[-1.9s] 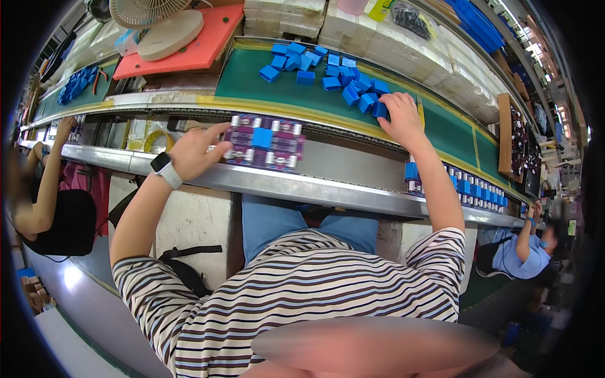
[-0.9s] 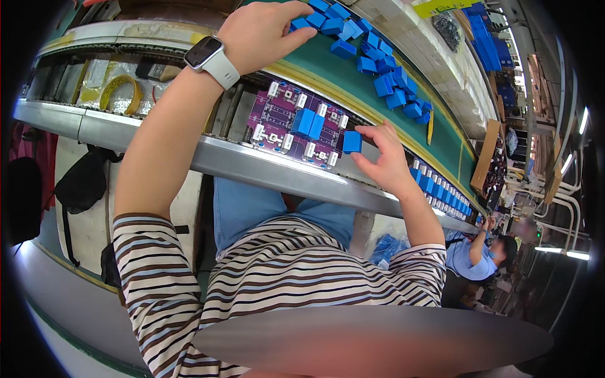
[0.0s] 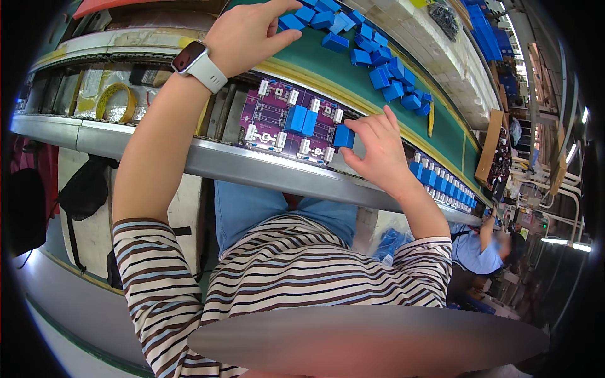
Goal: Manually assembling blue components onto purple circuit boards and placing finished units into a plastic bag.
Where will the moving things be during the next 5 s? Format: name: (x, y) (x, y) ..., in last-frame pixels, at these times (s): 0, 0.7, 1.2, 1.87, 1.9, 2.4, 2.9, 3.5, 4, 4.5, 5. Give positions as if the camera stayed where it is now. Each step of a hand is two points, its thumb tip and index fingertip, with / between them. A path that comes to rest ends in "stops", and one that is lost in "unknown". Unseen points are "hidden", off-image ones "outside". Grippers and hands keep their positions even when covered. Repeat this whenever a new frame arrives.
blue box component: (344, 137) (343, 137) (343, 138) (350, 139) (350, 139) (341, 136) (377, 152) (377, 152) hidden hidden hidden
blue box component: hidden hidden hidden hidden hidden hidden hidden (401, 111) (329, 124) (323, 123) (318, 124)
left hand: (293, 34)/(300, 5) (290, 35)/(298, 8) (295, 35)/(300, 10) (308, 40)/(304, 23) (307, 41)/(304, 24) (302, 40)/(299, 20) (286, 44)/(288, 22) (292, 40)/(294, 20) (297, 42)/(289, 32) unknown
right hand: (348, 149)/(348, 124) (347, 149)/(347, 128) (349, 150)/(351, 127) (358, 152)/(359, 128) (359, 153)/(359, 128) (350, 148)/(346, 124) (391, 137)/(389, 112) (397, 121)/(396, 99) (329, 140)/(323, 107) (327, 137)/(324, 110) (322, 135)/(319, 109)

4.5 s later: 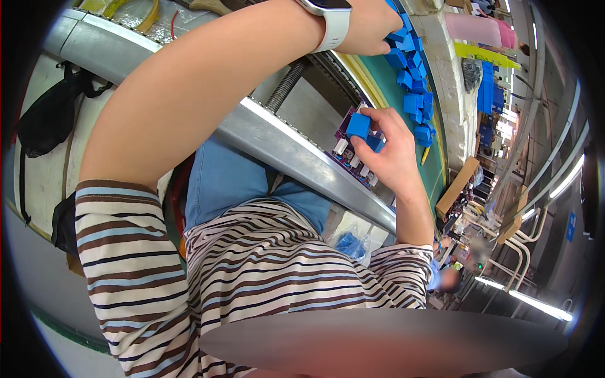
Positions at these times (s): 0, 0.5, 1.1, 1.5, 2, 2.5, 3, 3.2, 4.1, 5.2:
purple circuit board: (355, 147) (355, 147) (348, 152) (397, 157) (404, 176) (411, 197) (421, 213) (422, 214) (423, 219) (423, 219)
blue box component: (358, 127) (356, 126) (362, 127) hidden hidden hidden hidden hidden hidden (420, 216)
right hand: (357, 141)/(364, 115) (354, 138)/(362, 112) (343, 136)/(354, 104) (323, 152)/(339, 114) (338, 173)/(350, 157) (360, 176)/(366, 165) (391, 185)/(392, 184) (396, 189)/(397, 189) (426, 126)/(437, 125) (415, 106)/(421, 99)

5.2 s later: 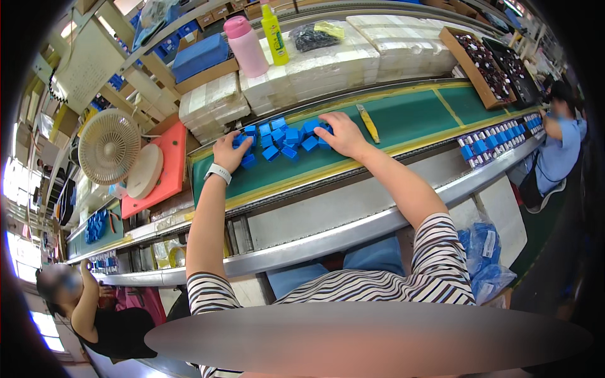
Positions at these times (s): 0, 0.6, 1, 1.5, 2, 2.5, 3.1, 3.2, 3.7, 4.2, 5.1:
pile of blue components: (281, 139) (284, 140) (278, 144) (281, 144) (286, 145) (285, 145) (288, 142) (283, 142) (290, 150) (252, 164) (203, 274)
yellow utility knife: (369, 124) (369, 124) (369, 124) (369, 124) (369, 124) (369, 115) (392, 114) (442, 142) (514, 193) (549, 229) (292, 149)
clear plastic component bag: (492, 282) (492, 282) (492, 282) (492, 282) (492, 282) (492, 282) (492, 282) (492, 282) (481, 280) (509, 265) (269, 263)
left hand: (249, 140)/(237, 131) (274, 142)/(262, 128) (244, 169)/(225, 147) (253, 182)/(237, 152) (251, 175)/(240, 149) (337, 179)/(344, 163) (310, 150)/(319, 143) (295, 153)/(303, 145) (294, 161)/(300, 143) (315, 172)/(319, 157) (203, 285)/(229, 215)
right hand: (316, 132)/(321, 117) (312, 132)/(318, 119) (314, 131)/(320, 117) (311, 128)/(316, 117) (322, 130)/(327, 115) (365, 124)/(367, 114) (394, 121)/(395, 112) (430, 146)/(442, 137) (494, 266)/(498, 271) (540, 233)/(538, 235) (293, 185)/(270, 149)

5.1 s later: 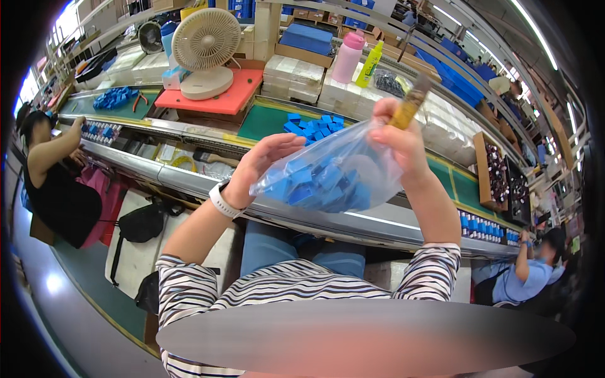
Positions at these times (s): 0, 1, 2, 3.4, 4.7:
yellow utility knife: (407, 107) (357, 135) (357, 162) (370, 122) (381, 172)
clear plastic component bag: (326, 175) (281, 162) (304, 187) (300, 178) (301, 201)
left hand: (266, 160)/(299, 138) (289, 118)/(271, 121) (305, 157)/(280, 158) (296, 156)/(275, 162) (310, 169)/(285, 170)
right hand: (376, 134)/(374, 110) (348, 147)/(350, 142) (355, 166)/(358, 151) (357, 128)/(358, 127) (361, 177)/(358, 177)

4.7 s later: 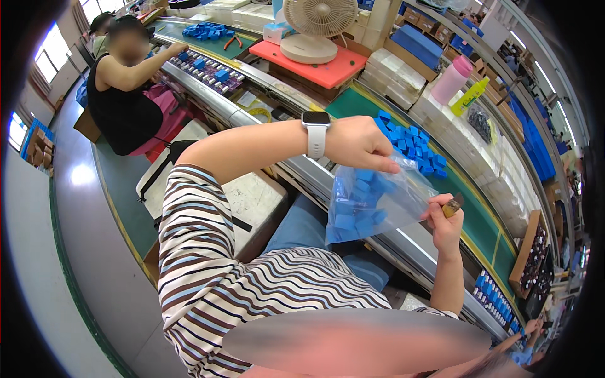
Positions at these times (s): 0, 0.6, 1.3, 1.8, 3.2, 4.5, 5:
pile of blue components: (411, 145) (411, 145) (403, 146) (392, 137) stops
yellow utility knife: (451, 208) (394, 217) (494, 247) (500, 237) (480, 190) (508, 181) (524, 203)
clear plastic component bag: (373, 200) (402, 186) (474, 226) (472, 217) (448, 183) (465, 173) (486, 191)
left hand: (393, 175)/(369, 164) (474, 148)/(457, 153) (438, 196)/(449, 188) (418, 170)/(420, 166) (450, 161)/(452, 168) (425, 204)/(439, 204) (425, 214)/(440, 203)
right hand: (431, 203)/(428, 202) (389, 214)/(411, 197) (491, 235)/(492, 235) (494, 223)/(493, 226) (474, 183)/(474, 178) (504, 173)/(506, 178) (522, 195)/(525, 203)

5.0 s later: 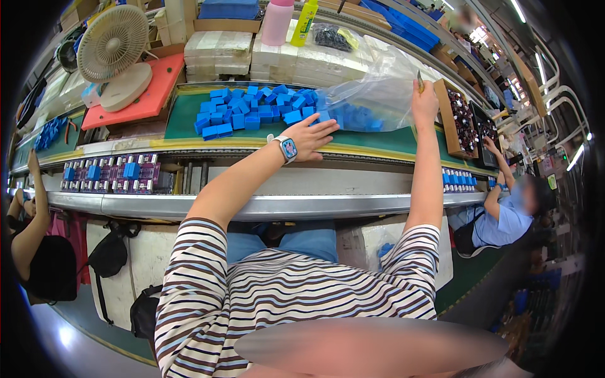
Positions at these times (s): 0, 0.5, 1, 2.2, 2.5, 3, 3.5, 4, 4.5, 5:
yellow utility knife: (421, 85) (422, 75) (444, 70) (288, 134) (254, 143) (252, 173) (192, 121) (173, 112) stops
clear plastic component bag: (371, 97) (388, 94) (390, 81) (131, 355) (169, 343) (190, 344) hidden hidden hidden hidden
purple circuit board: (135, 172) (135, 172) (135, 172) (135, 172) (135, 172) (135, 172) (135, 172) (135, 172) (135, 172) (155, 174)
left hand: (322, 158)/(330, 138) (324, 159)/(332, 136) (320, 164)/(333, 139) (141, 362)/(140, 364) (178, 343)/(176, 342) (154, 307)/(151, 305) (169, 348)/(169, 348) (62, 232)/(57, 233) (68, 178)/(63, 182) (59, 201)/(59, 185)
right hand: (414, 79)/(421, 84) (426, 78)/(431, 74) (444, 75)/(442, 65) (281, 121)/(271, 118) (249, 130)/(240, 128) (243, 162)/(242, 155) (189, 132)/(187, 117) (249, 202)/(238, 188) (302, 215)/(300, 192) (297, 214)/(296, 193)

